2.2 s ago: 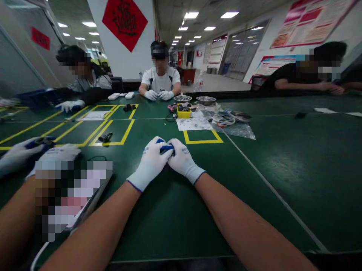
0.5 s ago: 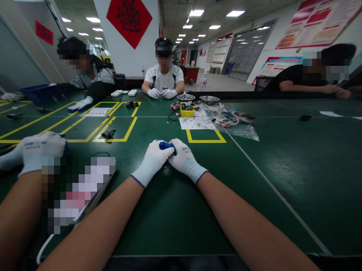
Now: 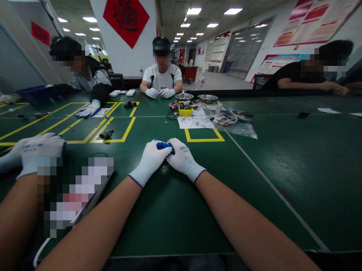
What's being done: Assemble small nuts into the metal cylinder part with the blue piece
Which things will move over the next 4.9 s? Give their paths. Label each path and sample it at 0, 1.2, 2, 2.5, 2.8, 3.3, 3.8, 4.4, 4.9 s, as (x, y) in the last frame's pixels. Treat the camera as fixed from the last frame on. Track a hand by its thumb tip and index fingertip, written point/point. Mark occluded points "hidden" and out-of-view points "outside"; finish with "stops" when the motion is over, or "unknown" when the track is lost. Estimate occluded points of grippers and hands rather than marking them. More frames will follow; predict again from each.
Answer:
left hand: (170, 150)/(169, 149) (167, 150)/(167, 151) (163, 143)/(164, 142) (163, 144)/(164, 142) (162, 144)/(164, 140) (163, 143)/(165, 142) (167, 145)/(167, 146) stops

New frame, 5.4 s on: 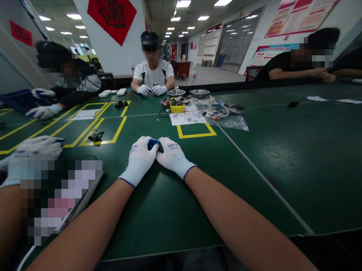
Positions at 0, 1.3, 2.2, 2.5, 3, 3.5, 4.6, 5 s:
black and silver metal cylinder part: (160, 147) (160, 146) (164, 142) (166, 140) (163, 142) (165, 144) stops
left hand: (155, 145)/(156, 145) (154, 143)/(156, 140) (159, 143)/(159, 141) (158, 140)/(157, 139) (157, 139)/(157, 138) (163, 145)/(163, 144) (164, 148)/(164, 149) (164, 148)/(164, 150)
right hand: (157, 149)/(156, 148) (156, 150)/(155, 147) (160, 146)/(158, 141) (161, 143)/(160, 140) (155, 145)/(159, 145) (155, 148)/(158, 146) (154, 151)/(157, 149) (155, 150)/(160, 149)

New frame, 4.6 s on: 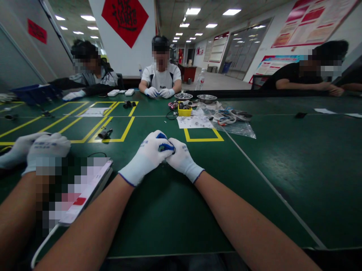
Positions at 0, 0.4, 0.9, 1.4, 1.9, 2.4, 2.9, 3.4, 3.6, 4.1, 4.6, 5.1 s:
left hand: (172, 150)/(172, 151) (172, 150)/(172, 152) (171, 146)/(171, 147) (165, 138)/(164, 137) (169, 144)/(169, 144) (171, 146)/(171, 147) (171, 147)/(170, 150) (169, 147)/(167, 149) (168, 147)/(164, 145) (169, 144)/(169, 143) (174, 148)/(176, 143) (174, 148)/(173, 148)
right hand: (161, 152)/(165, 150) (162, 151)/(167, 151) (163, 149)/(167, 149) (163, 145)/(169, 146) (166, 147)/(168, 146) (163, 149)/(167, 146) (164, 151)/(166, 148) (165, 152)/(166, 149) (166, 151)/(165, 148) (168, 148)/(167, 146) stops

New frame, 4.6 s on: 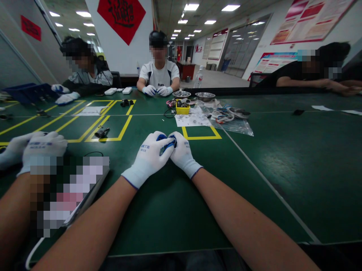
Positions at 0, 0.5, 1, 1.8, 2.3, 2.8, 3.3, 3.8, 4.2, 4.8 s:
black and silver metal cylinder part: (174, 141) (172, 142) (168, 142) (169, 146) stops
left hand: (172, 146)/(174, 142) (172, 146)/(170, 147) (171, 147)/(167, 151) (168, 149)/(167, 151) (168, 149)/(167, 151) (168, 150)/(166, 153) stops
right hand: (169, 144)/(169, 142) (167, 145)/(166, 143) (161, 149)/(161, 147) (162, 150)/(162, 147) (162, 150)/(162, 148) stops

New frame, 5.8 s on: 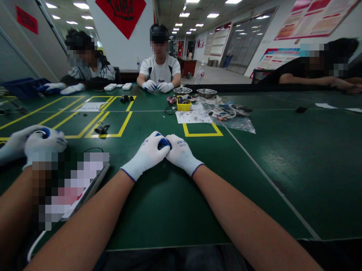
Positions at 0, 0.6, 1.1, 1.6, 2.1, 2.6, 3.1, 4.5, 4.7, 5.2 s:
left hand: (169, 146)/(166, 150) (168, 146)/(166, 148) (168, 147)/(166, 150) (167, 149)/(165, 148) (161, 138)/(160, 139) (161, 138)/(161, 139) (162, 138)/(162, 139) (160, 138)/(160, 140) (160, 138)/(160, 141) (163, 137)/(166, 132)
right hand: (164, 148)/(162, 147) (162, 147)/(162, 146) (162, 149)/(161, 146) (162, 149)/(162, 147) (162, 143)/(163, 143) (163, 142)/(163, 143) (163, 142)/(163, 143) (164, 140)/(162, 139) (163, 141)/(161, 140) (166, 138)/(164, 138)

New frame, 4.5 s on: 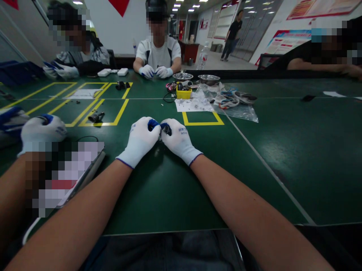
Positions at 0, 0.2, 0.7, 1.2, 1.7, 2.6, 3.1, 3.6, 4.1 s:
left hand: (157, 127)/(157, 129) (157, 127)/(157, 130) (160, 126)/(163, 120) (160, 125)/(163, 120) (159, 126)/(161, 123) (155, 121)/(156, 118) (163, 125)/(164, 121) (163, 125)/(165, 121) (168, 129)/(169, 131)
right hand: (161, 129)/(159, 128) (161, 129)/(158, 129) (163, 127)/(162, 126) (164, 125)/(164, 127) (163, 126)/(162, 126) (161, 125)/(163, 125) (164, 127)/(166, 126) (162, 130)/(163, 127) (162, 133)/(163, 132)

